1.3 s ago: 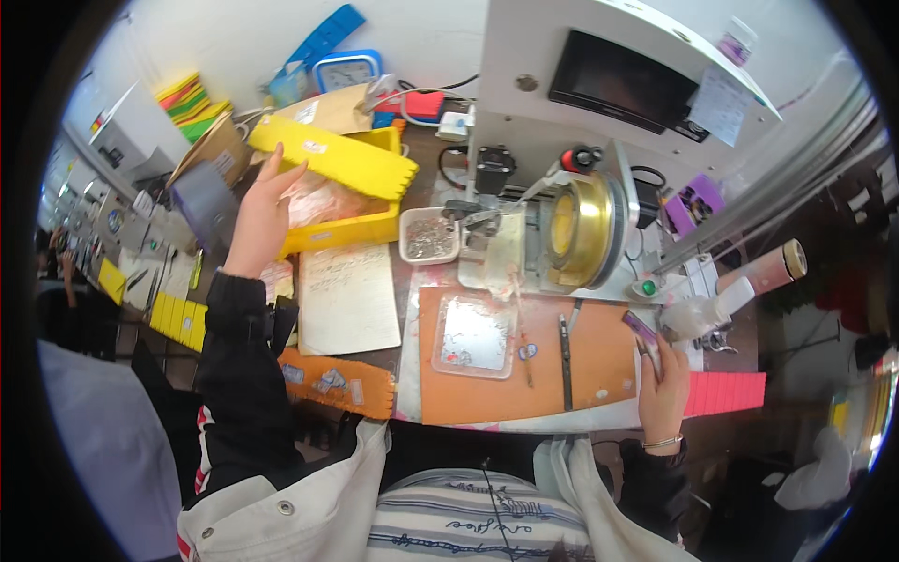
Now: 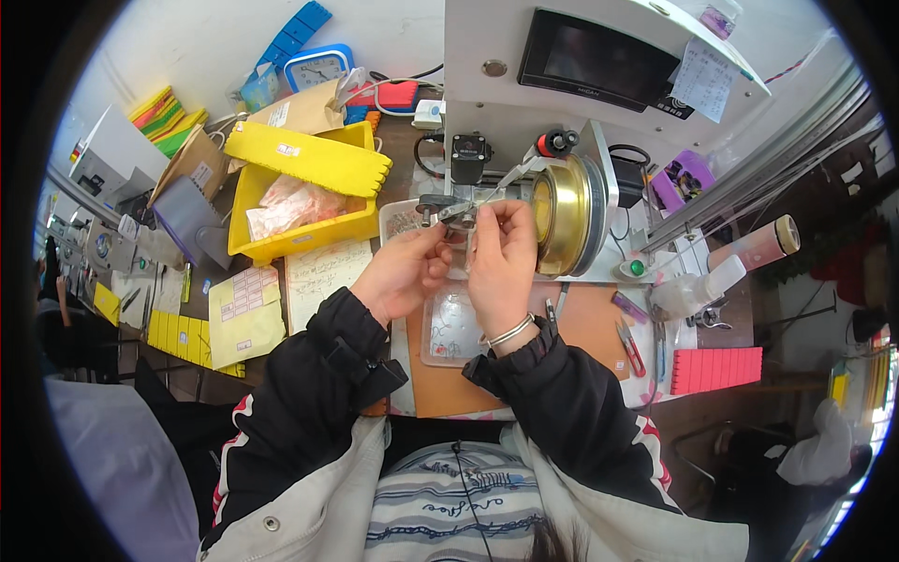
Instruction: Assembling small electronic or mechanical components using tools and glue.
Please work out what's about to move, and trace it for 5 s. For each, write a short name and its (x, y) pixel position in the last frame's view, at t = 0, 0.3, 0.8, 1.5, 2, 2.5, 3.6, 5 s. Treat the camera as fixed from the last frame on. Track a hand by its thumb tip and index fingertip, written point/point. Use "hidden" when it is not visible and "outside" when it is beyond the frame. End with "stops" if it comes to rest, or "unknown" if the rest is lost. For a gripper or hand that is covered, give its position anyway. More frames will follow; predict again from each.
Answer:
small white glue bottle: (725, 275) (725, 275) (725, 275) (725, 275) (725, 275) (725, 275) (596, 309) (569, 285)
thin clear line: (471, 214) (481, 208) (485, 229) (492, 264) (488, 267) hidden (492, 277) (500, 295)
left hand: (438, 223)/(457, 237) (401, 204)/(409, 193) (538, 146)/(572, 133) (467, 205)/(486, 166) (469, 282)/(483, 271) (451, 269)/(460, 268) (465, 288)/(477, 283) (465, 294)/(478, 287)
right hand: (487, 206)/(485, 212) (486, 207)/(485, 213) (482, 212)/(482, 218) (497, 268)/(499, 270) (486, 277)/(483, 264) (715, 313)/(730, 300) (623, 348)/(632, 310) (595, 358)/(625, 319)

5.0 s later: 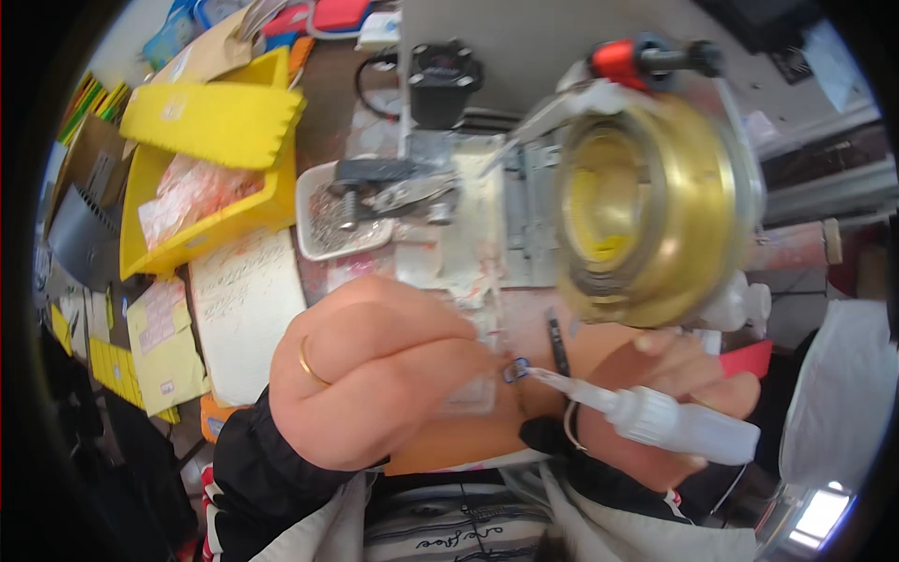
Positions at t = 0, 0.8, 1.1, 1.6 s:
small white glue bottle: (684, 427) (832, 336) (818, 329) (818, 329)
left hand: (438, 345)/(463, 355) (390, 286)/(402, 293) (396, 281)/(398, 287) (369, 221)/(368, 223)
right hand: (662, 478)/(704, 398) (807, 302)/(806, 294) (742, 295)/(755, 283) (642, 391)/(676, 367)

